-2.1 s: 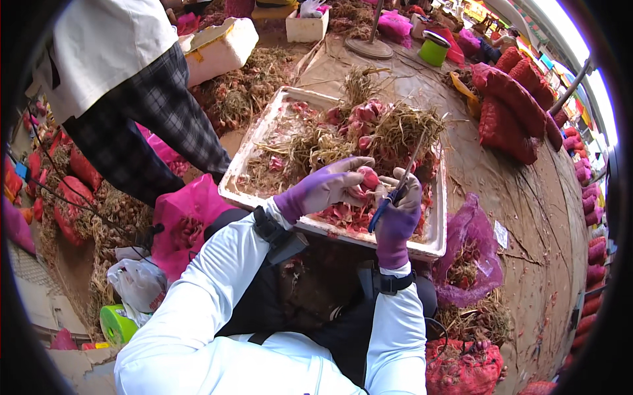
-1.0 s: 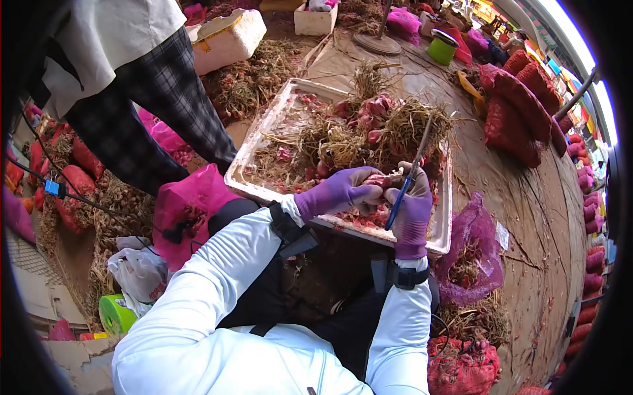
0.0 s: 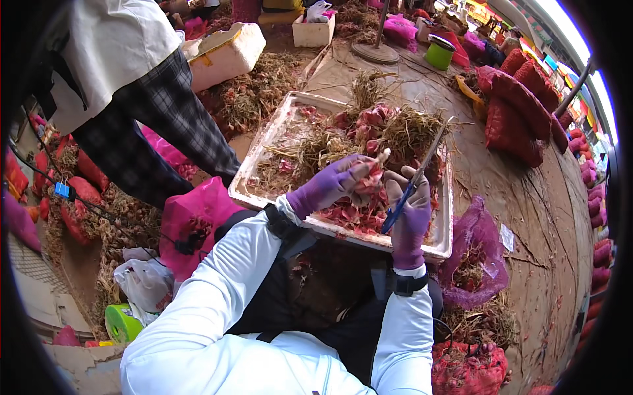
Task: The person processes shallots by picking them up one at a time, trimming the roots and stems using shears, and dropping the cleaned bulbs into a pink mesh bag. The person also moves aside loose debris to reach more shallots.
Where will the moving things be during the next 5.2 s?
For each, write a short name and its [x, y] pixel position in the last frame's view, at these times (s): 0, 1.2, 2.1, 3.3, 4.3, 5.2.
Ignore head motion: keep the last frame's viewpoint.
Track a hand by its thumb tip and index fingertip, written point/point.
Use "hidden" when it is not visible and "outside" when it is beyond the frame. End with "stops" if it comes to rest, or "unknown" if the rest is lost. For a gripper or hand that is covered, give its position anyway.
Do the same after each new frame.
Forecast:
blue-handled shears: [414, 181] [425, 190] [414, 189] [392, 188] [403, 189] [381, 196]
red shallot cluster with stem: [369, 178] [375, 192] [375, 188] [370, 185] [375, 192] [345, 159]
left hand: [365, 165]/[375, 166] [379, 187]/[384, 187] [374, 191]/[382, 189] [371, 187]/[372, 182] [378, 204]/[385, 183] [338, 144]/[339, 160]
right hand: [390, 185]/[402, 169] [409, 189]/[418, 177] [393, 189]/[404, 175] [374, 191]/[385, 176] [388, 194]/[398, 176] [360, 206]/[376, 183]

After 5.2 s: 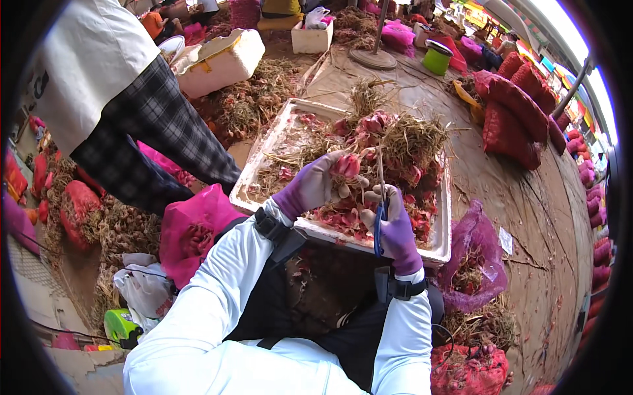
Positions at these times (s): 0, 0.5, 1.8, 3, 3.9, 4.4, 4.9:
blue-handled shears: [381, 202] [412, 195] [407, 195] [404, 188] [409, 191] [416, 188] [407, 191]
red shallot cluster with stem: [346, 167] [367, 191] [381, 192] [376, 194] [375, 194] [368, 197] [368, 201]
left hand: [339, 152]/[340, 167] [359, 170]/[360, 183] [376, 204]/[387, 181] [368, 181]/[380, 182] [376, 198]/[381, 187] [371, 187]/[376, 195] [373, 188]/[373, 195]
right hand: [360, 213]/[376, 190] [388, 195]/[397, 186] [384, 197]/[398, 186] [388, 193]/[401, 180] [391, 191]/[403, 179] [396, 189]/[405, 175] [387, 192]/[399, 180]

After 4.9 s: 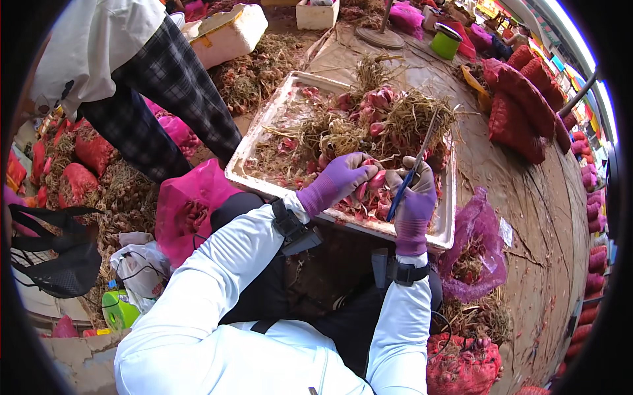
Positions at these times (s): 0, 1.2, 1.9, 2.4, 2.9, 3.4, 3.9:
blue-handled shears: [412, 171] [411, 167] [411, 180] [426, 178] [413, 174] [411, 176] [395, 171]
red shallot cluster with stem: [371, 179] [376, 163] [387, 173] [369, 156] [369, 156] [392, 160] [372, 165]
left hand: [377, 166]/[377, 173] [378, 165]/[386, 152] [384, 184]/[396, 155] [364, 150]/[375, 136] [358, 148]/[377, 139] [381, 169]/[391, 159] [368, 167]/[378, 158]
right hand: [392, 171]/[405, 159] [391, 168]/[402, 155] [390, 177]/[403, 165] [413, 170]/[423, 166] [391, 175]/[392, 172] [390, 172]/[412, 155] [377, 173]/[396, 159]

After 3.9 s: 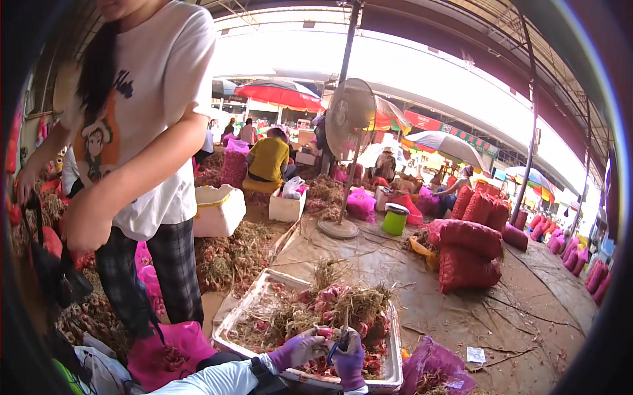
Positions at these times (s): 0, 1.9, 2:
red shallot cluster with stem: [324, 336] [309, 325] [308, 323]
left hand: [322, 337]/[329, 331] [299, 309]/[313, 315] [295, 306]/[309, 311]
right hand: [329, 341]/[342, 329] [320, 350]/[338, 332] [320, 352]/[341, 333]

